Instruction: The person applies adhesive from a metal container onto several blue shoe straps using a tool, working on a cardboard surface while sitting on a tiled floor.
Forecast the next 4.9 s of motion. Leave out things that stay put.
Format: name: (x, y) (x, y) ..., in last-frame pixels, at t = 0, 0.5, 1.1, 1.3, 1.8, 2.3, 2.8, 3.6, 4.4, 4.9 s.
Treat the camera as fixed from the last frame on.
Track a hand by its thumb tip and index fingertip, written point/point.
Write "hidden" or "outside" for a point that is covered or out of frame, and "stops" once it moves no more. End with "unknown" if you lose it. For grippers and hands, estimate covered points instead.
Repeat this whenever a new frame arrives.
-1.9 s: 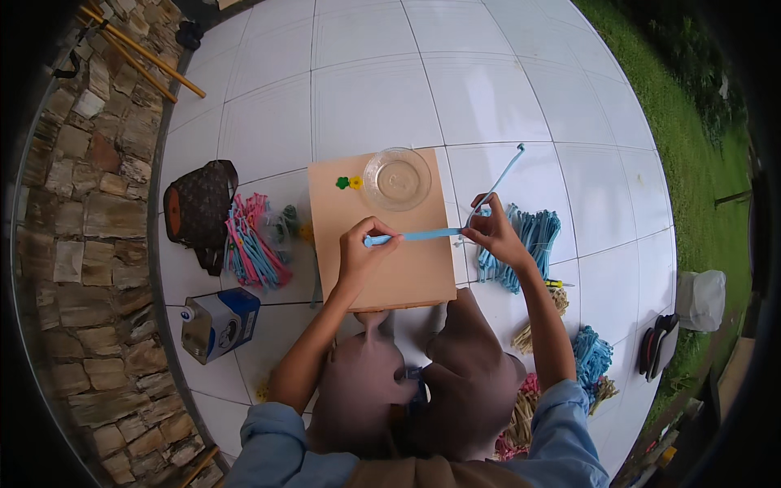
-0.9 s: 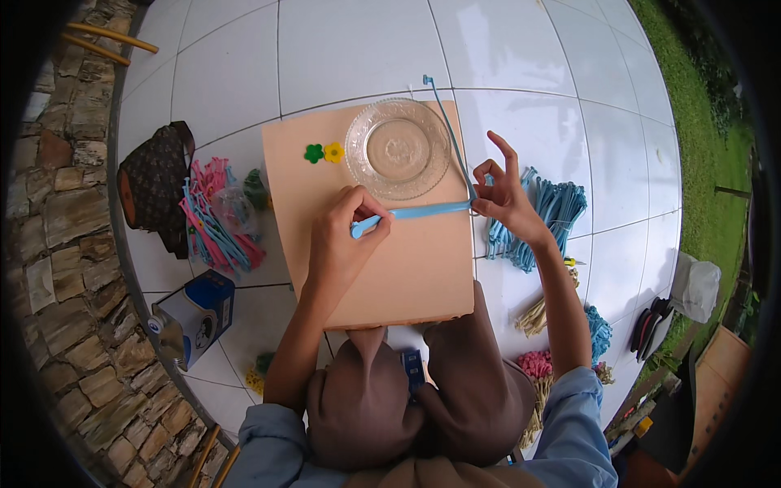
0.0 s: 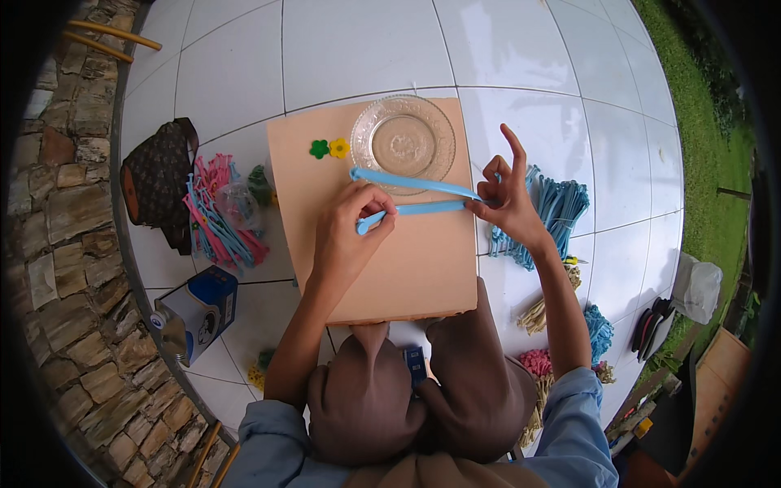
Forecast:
light blue sandal strap: (451, 205) (449, 203) (435, 189) (433, 191) (426, 186) (429, 188) (433, 189) (434, 189) (659, 402) (578, 328)
left hand: (390, 215)/(388, 211) (392, 214)/(407, 206) (398, 236)/(398, 200) (423, 240)/(426, 196) (427, 242)/(431, 196) (426, 242)/(435, 197) (418, 235)/(435, 199) (416, 232)/(433, 201) (537, 480)/outside (565, 344)/(592, 331)
right hand: (470, 205)/(503, 129) (470, 202)/(496, 128) (464, 195)/(475, 121) (471, 186)/(469, 128) (466, 185)/(420, 143) (467, 189)/(443, 143) (481, 199)/(449, 195) (479, 202)/(457, 187) unknown

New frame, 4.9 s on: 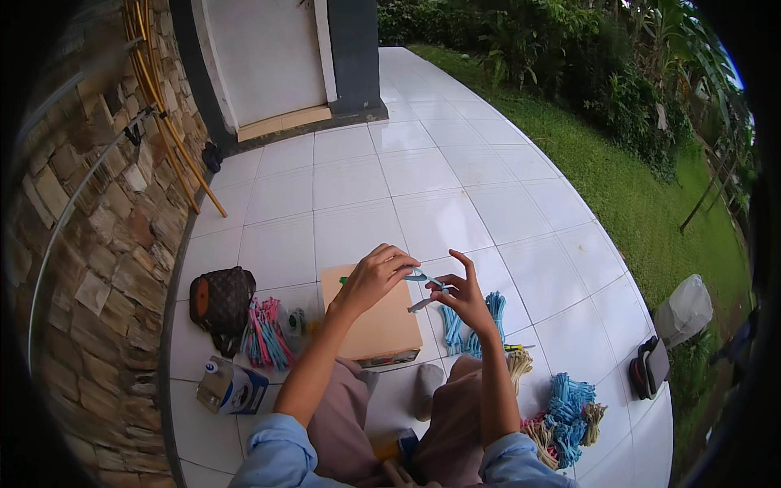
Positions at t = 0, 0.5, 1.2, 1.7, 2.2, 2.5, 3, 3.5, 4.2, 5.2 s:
light blue sandal strap: (425, 279) (418, 312) (420, 291) (438, 288) (446, 283) (414, 293) (433, 307) (421, 298) (407, 307) (407, 301)
left hand: (411, 272)/(414, 266) (415, 313)/(425, 295) (414, 293)/(413, 283) (412, 300)/(416, 285) (418, 295)/(420, 291) (416, 286)/(428, 290) (389, 277)/(384, 259) (390, 293)/(387, 296) (385, 319)/(384, 312) (403, 336)/(394, 307)
right hand: (432, 292)/(452, 252) (424, 310)/(451, 261) (439, 297)/(451, 261) (465, 280)/(474, 252) (464, 278)/(467, 251) (435, 282)/(425, 266) (437, 289)/(442, 268) (432, 314)/(429, 273) (418, 316)/(420, 300) (416, 308)/(418, 293)

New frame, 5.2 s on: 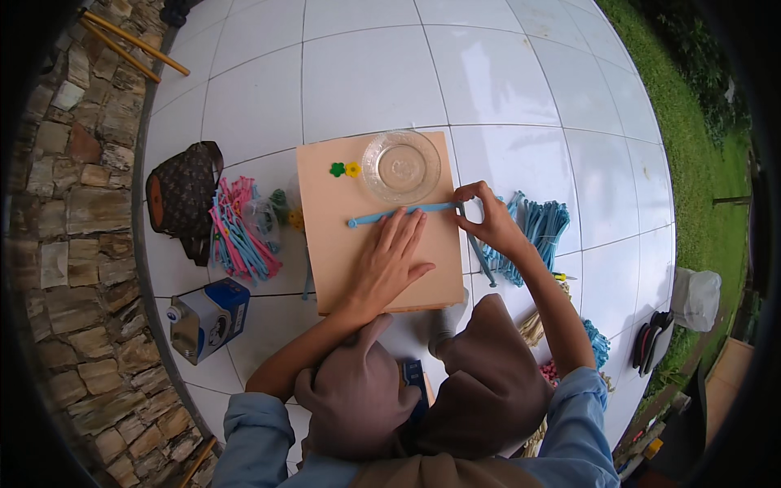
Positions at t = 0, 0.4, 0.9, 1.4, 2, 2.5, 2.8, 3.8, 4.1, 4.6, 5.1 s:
light blue sandal strap: (444, 206) (443, 202) (443, 203) (443, 203) (445, 204) (439, 203) (441, 203) (445, 202) (437, 199) (475, 221) (387, 430)
left hand: (431, 265)/(422, 216) (433, 265)/(421, 213) (432, 260)/(419, 209) (435, 258)/(419, 206) (434, 256)/(418, 206) (434, 254)/(419, 207) (435, 255)/(420, 206) (422, 245)/(415, 210) (417, 239)/(414, 208) (333, 253)/(326, 253) (414, 423)/(425, 370)
right hand: (456, 217)/(464, 195) (458, 221)/(467, 193) (460, 224)/(466, 199) (456, 230)/(470, 214) (458, 231)/(461, 206) (464, 230)/(444, 202) (458, 227)/(435, 200) (466, 210)/(463, 186) (466, 205)/(449, 180) (507, 229)/(519, 190) (426, 423)/outside

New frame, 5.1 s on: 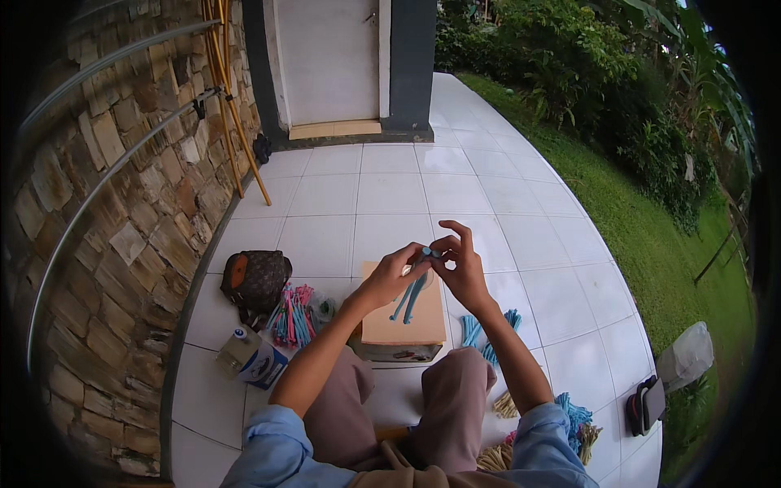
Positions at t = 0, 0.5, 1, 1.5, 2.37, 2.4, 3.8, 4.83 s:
light blue sandal strap: (420, 274) (338, 322) (348, 347) hidden hidden hidden hidden hidden
light blue sandal strap: hidden hidden hidden hidden (481, 319) (482, 320) (507, 255) (511, 242)
left hand: (427, 266)/(429, 256) (332, 306)/(332, 303) (340, 329)/(339, 325) (377, 266)/(379, 262) (485, 319)/(486, 319) (484, 324)/(484, 323) (500, 290)/(498, 295) (499, 260)/(504, 266)
right hand: (430, 261)/(440, 225) (337, 304)/(343, 288) (349, 337)/(353, 324) (391, 281)/(394, 272) (495, 332)/(495, 329) (492, 335)/(493, 332) (510, 301)/(527, 288) (531, 285)/(534, 282)

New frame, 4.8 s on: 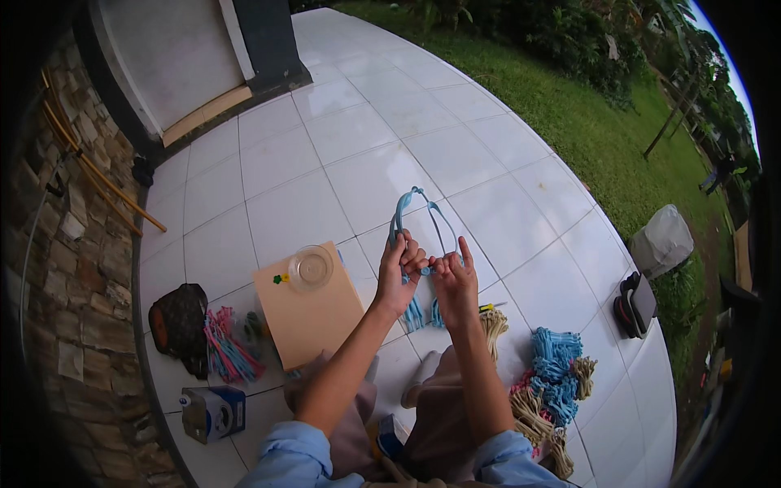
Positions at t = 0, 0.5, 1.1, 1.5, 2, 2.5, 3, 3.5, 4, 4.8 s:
light blue sandal strap: (409, 199) (433, 210) (447, 253) (437, 257) (453, 258) (436, 275) (358, 260) (365, 279) (367, 281) (355, 290)
left hand: (397, 232)/(407, 238) (403, 266)/(376, 237) (441, 282)/(436, 253) (438, 265)/(429, 256) (436, 271)/(433, 261) (429, 291)/(422, 291) (362, 263)/(357, 246) (335, 267)/(312, 262) (292, 282)/(261, 287) (300, 314)/(297, 307)
right hand: (455, 253)/(461, 237) (456, 254)/(491, 227) (464, 257)/(492, 227) (510, 249)/(492, 221) (482, 242)/(487, 217) (477, 244)/(462, 220) (366, 269)/(357, 251) (368, 292)/(371, 279) (401, 259)/(390, 263) (364, 287)/(369, 274)

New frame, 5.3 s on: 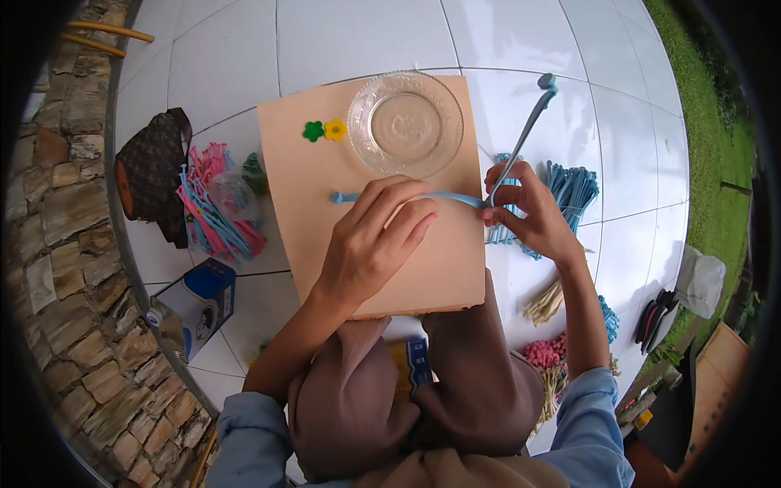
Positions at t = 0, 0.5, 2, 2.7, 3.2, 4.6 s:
light blue sandal strap: (473, 203) (478, 210) (476, 191) (477, 189) (476, 187) (460, 190)
left hand: (428, 214)/(426, 202) (446, 218)/(440, 207) (420, 214)/(436, 195) (419, 215)/(433, 194) (415, 215)/(446, 191) (419, 205)/(430, 197)
right hand: (486, 216)/(492, 182) (489, 212)/(499, 175) (483, 170)/(482, 154) (485, 173)/(492, 159) (482, 170)/(475, 149) (500, 191)/(460, 182)

